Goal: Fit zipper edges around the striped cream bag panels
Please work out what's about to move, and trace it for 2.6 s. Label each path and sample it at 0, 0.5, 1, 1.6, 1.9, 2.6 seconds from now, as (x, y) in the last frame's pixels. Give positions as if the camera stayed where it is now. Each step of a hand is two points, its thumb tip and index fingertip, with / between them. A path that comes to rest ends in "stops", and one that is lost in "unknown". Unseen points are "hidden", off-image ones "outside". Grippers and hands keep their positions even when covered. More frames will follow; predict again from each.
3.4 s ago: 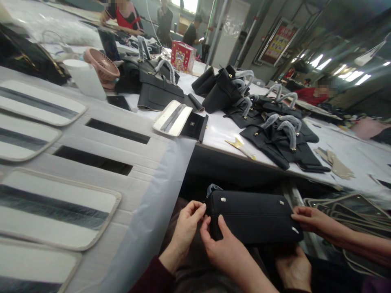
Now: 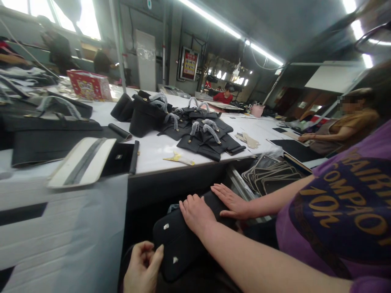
black handbag with metal feet: (188, 234) (187, 233) (189, 235) (192, 230) (195, 229) (190, 231)
left hand: (162, 244)/(153, 247) (162, 243)/(152, 247) (159, 245)/(150, 244) (157, 233)/(153, 218) (159, 221)/(164, 215) (159, 217)/(163, 216)
right hand: (187, 209)/(181, 204) (181, 212)/(175, 202) (183, 224)/(177, 213) (191, 238)/(180, 219) (199, 240)/(184, 223) (203, 227)/(189, 215)

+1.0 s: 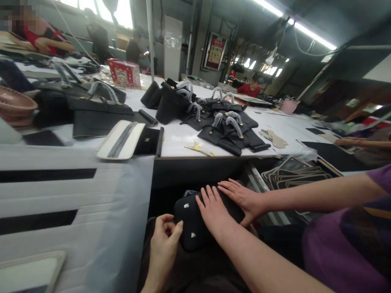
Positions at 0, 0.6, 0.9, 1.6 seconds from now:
left hand: (181, 220)/(172, 218) (181, 209)/(177, 196) (182, 200)/(185, 196) (182, 196)/(184, 197)
right hand: (200, 208)/(195, 198) (207, 222)/(198, 203) (214, 225)/(202, 207) (221, 214)/(207, 201)

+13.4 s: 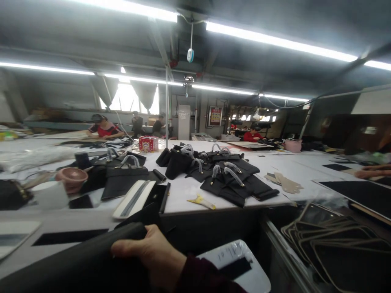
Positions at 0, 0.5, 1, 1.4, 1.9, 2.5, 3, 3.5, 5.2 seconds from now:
black handbag with metal feet: (86, 262) outside outside outside outside outside outside outside hidden
right hand: (110, 249)/(116, 242) (173, 243)/(173, 243) (173, 290)/(175, 245) outside/(170, 250) outside/(171, 285) (204, 276)/(201, 281) (206, 258)/(204, 256) (209, 259)/(207, 273) unknown

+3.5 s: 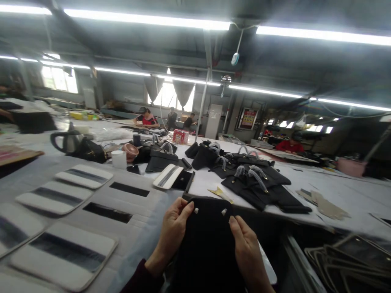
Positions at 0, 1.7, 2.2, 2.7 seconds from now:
black handbag with metal feet: (208, 246) hidden outside hidden

